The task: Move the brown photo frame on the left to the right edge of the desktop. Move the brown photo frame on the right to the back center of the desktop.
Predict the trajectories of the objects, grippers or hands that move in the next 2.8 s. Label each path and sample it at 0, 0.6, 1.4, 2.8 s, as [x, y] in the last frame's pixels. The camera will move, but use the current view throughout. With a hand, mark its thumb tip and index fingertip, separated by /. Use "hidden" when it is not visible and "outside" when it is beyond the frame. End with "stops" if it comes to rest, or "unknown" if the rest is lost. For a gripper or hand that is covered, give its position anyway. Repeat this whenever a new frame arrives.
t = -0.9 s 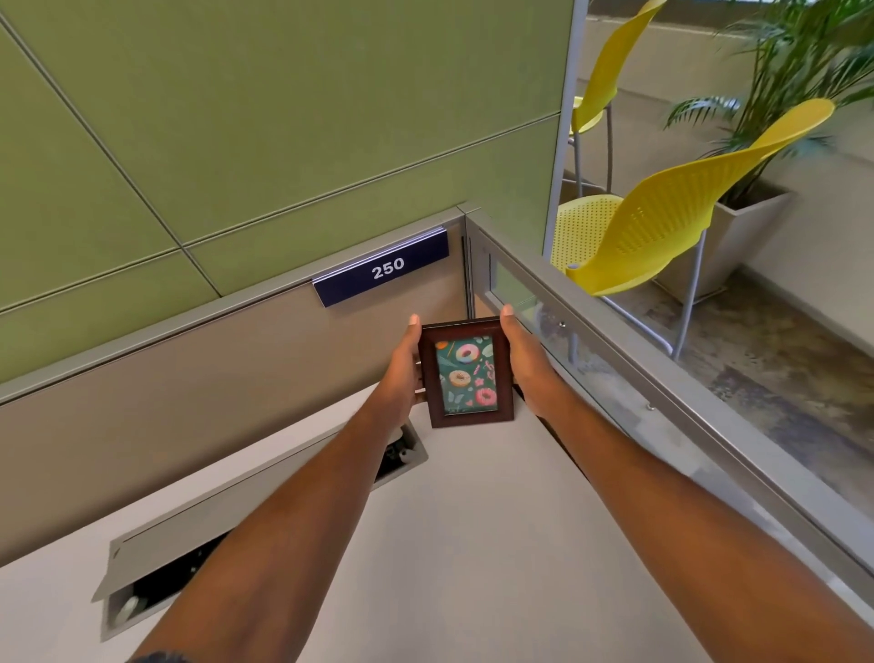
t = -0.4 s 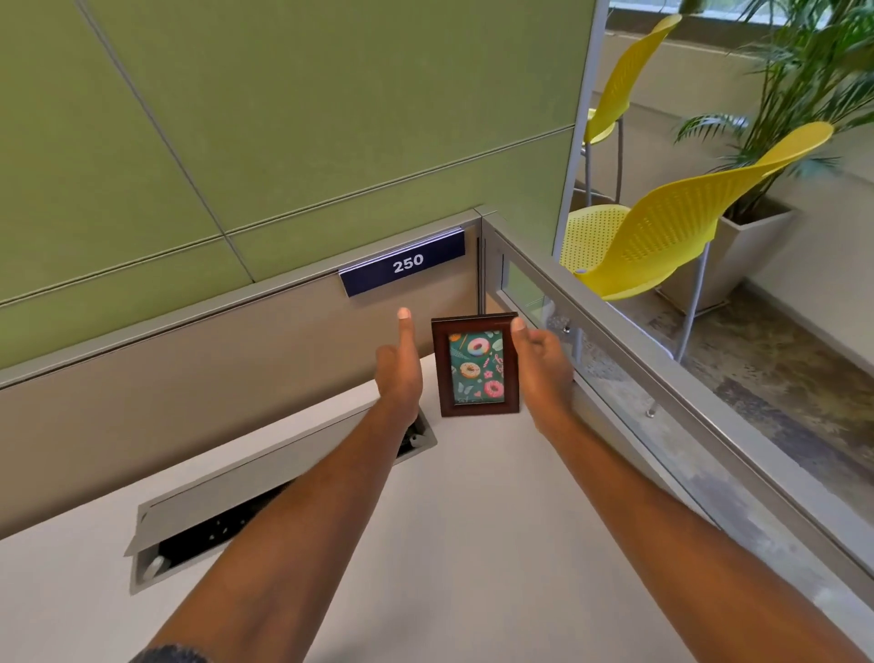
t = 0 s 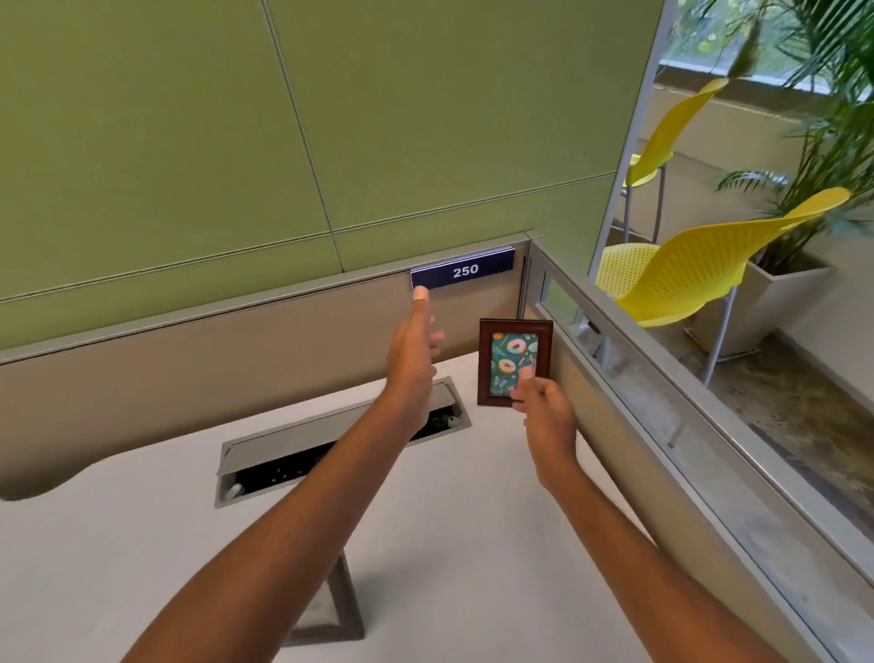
brown photo frame with birthday picture: [321, 604] [321, 604] [299, 581] [139, 445]
left hand: [419, 293]/[440, 320] [162, 486]/[217, 495] [190, 535]/[252, 539] [42, 415]/[92, 425]
right hand: [526, 369]/[515, 388] [356, 487]/[350, 508] [326, 514]/[302, 536] [133, 379]/[123, 411]

